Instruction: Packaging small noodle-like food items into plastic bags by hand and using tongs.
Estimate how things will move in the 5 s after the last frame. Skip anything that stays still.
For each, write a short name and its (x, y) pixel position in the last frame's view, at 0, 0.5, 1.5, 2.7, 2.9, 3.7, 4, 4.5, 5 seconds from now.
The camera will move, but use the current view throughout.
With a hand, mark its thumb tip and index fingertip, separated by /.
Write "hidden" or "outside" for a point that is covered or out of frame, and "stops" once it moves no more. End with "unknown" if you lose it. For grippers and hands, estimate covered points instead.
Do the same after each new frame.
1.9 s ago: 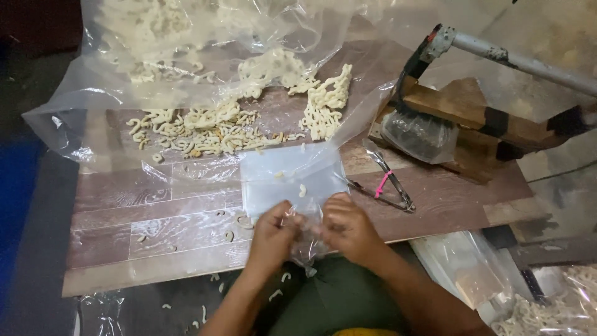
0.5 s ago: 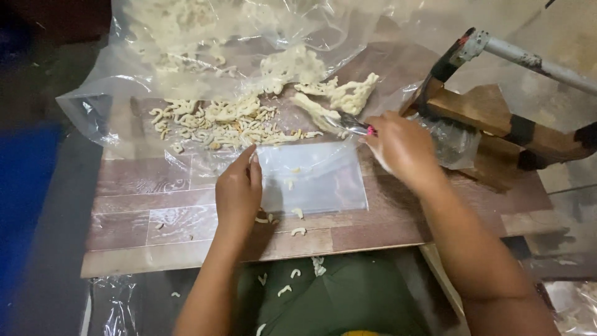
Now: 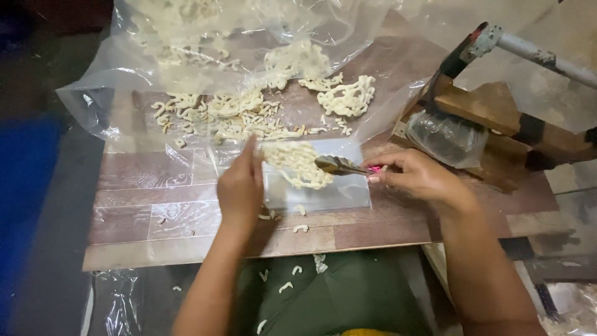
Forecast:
metal tongs with pink band: (353, 167) (333, 166) hidden (327, 137) (326, 154) (298, 126) (249, 140) (279, 126) (277, 89)
small clear plastic bag: (238, 166) (262, 156) (221, 181) (266, 202) (273, 202) (238, 207) (213, 206) (204, 178) (249, 157)
oval noodle cluster: (297, 164) (275, 152) (222, 181) (265, 205) (268, 215) hidden hidden hidden hidden
small noodle cluster: (320, 83) (320, 83) (320, 83) (283, 130) (281, 170) hidden hidden hidden hidden
left hand: (260, 157)/(254, 138) (315, 190)/(326, 164) (218, 199)/(216, 182) (257, 216)/(254, 185) (257, 218)/(254, 188) (230, 206)/(224, 178) (181, 205)/(182, 179) (195, 173)/(181, 152) (259, 145)/(246, 121)
right hand: (374, 178)/(361, 165) (342, 175)/(338, 164) (342, 97)/(341, 96) (347, 147)/(337, 140) (348, 162)/(335, 154) (312, 147)/(315, 122) (254, 160)/(263, 131) (300, 143)/(296, 129) (305, 104)/(295, 97)

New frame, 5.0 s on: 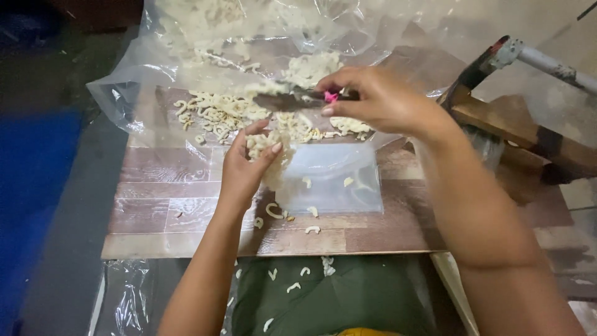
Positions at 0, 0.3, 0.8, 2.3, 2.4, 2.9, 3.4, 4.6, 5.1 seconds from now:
metal tongs with pink band: (306, 94) (300, 94) (296, 124) (330, 133) (323, 140) (252, 130) (220, 128) (307, 132) (270, 148)
small clear plastic bag: (271, 159) (274, 152) (203, 168) (217, 161) (200, 165) (178, 184) (174, 192) (194, 189) (194, 193)
left hand: (281, 147)/(269, 124) (277, 153)/(261, 123) (196, 169)/(170, 150) (215, 163)/(193, 136) (194, 166)/(170, 141) (160, 191)/(139, 171) (163, 197)/(143, 177) (184, 192)/(165, 172) (184, 197)/(164, 177)
right hand: (329, 110)/(319, 102) (322, 108)/(318, 94) (303, 141)/(312, 123) (340, 146)/(350, 127) (325, 160)/(339, 141) (259, 147)/(266, 124) (233, 137)/(241, 108) (319, 151)/(327, 130) (283, 158)/(286, 137)

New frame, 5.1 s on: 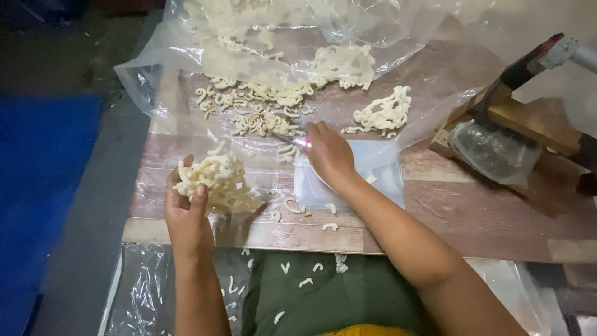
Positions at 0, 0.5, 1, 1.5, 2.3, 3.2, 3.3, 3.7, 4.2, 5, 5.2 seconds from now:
metal tongs with pink band: (295, 140) (315, 124) (328, 93) (400, 131) (480, 206) stops
small clear plastic bag: (218, 182) (246, 163) (296, 144) (289, 143) (392, 191) (483, 171) (490, 173) (520, 182) (585, 148) (586, 149) (556, 179)
left hand: (209, 185)/(189, 164) (247, 161)/(226, 135) (303, 144)/(285, 112) (281, 143)/(268, 118) (395, 199)/(388, 156) (473, 132)/(480, 134) (472, 129)/(484, 129) (515, 152)/(529, 134) (592, 88)/(586, 96) (576, 94)/(571, 101) (559, 158)/(552, 152)
right hand: (305, 151)/(310, 130) (329, 143)/(325, 132) (350, 110)/(344, 88) (401, 160)/(414, 127) (415, 197)/(425, 158) (528, 159)/(517, 149) (551, 159)/(539, 149) (585, 173)/(589, 151) outside outside outside

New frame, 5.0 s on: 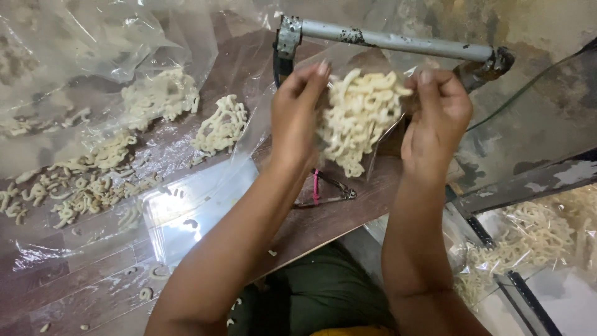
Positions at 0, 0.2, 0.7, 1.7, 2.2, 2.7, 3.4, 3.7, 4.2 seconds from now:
small clear plastic bag: (362, 116) (345, 158) (295, 185) (302, 210) (411, 241) outside hidden hidden hidden
left hand: (323, 73)/(332, 76) (337, 138)/(333, 134) (265, 178)/(266, 177) (308, 210)/(289, 197) (372, 247)/(362, 208) (382, 271)/(390, 251) (188, 259)/(183, 240) (161, 283)/(151, 268) (109, 251)/(79, 229)
right hand: (424, 73)/(422, 79) (383, 124)/(392, 121) (333, 150)/(334, 160) (328, 216)/(323, 186) (425, 260)/(428, 227) outside (240, 215)/(230, 212) (219, 205)/(210, 196) (248, 228)/(239, 220)

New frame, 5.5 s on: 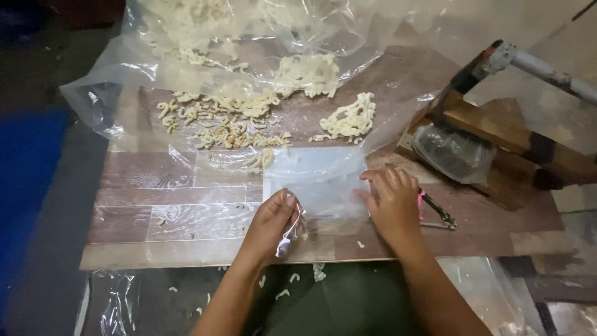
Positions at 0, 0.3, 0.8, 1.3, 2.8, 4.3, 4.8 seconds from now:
metal tongs with pink band: (431, 207) (431, 207) (415, 201) (413, 186) (315, 183) (346, 151) (336, 171)
small clear plastic bag: (312, 207) (332, 231) (288, 222) (216, 196) (235, 173) (224, 155) (232, 154)
large flat noodle cluster: (307, 75) (307, 75) (307, 75) (307, 75) (307, 75) (284, 146) (277, 151)
left hand: (294, 197)/(296, 215) (332, 225)/(318, 230) (270, 227)/(277, 211) (197, 208)/(203, 193) (265, 178)/(269, 160) (228, 155)/(230, 136) (241, 157)/(233, 131)
right hand: (352, 193)/(360, 187) (341, 236)/(350, 240) (401, 222)/(423, 180) (404, 210)/(407, 161) (325, 196)/(321, 178) (349, 175)/(350, 149) (334, 192)/(338, 170)

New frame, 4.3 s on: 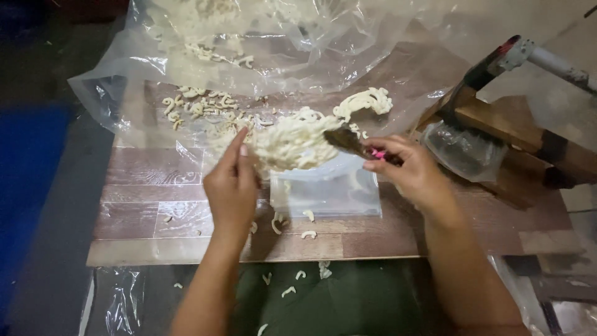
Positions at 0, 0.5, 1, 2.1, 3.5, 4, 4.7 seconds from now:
metal tongs with pink band: (360, 148) (349, 170) (339, 179) (357, 183) (346, 181) (391, 168) (432, 196)
small clear plastic bag: (238, 152) (245, 151) (252, 157) (271, 159) (279, 176) (242, 157) (347, 240)
large flat noodle cluster: (294, 143) (286, 150) (282, 161) (287, 162) (293, 176) (243, 153) (348, 238)
left hand: (242, 152)/(244, 132) (255, 155)/(248, 127) (280, 159)/(275, 133) (298, 175)/(311, 147) (297, 194)/(288, 165) (257, 175)/(229, 149) (358, 226)/(347, 200)
right hand: (364, 173)/(364, 147) (348, 191)/(352, 168) (341, 197)/(342, 176) (363, 201)/(358, 179) (352, 196)/(346, 177) (379, 191)/(404, 157) (361, 197)/(361, 197)

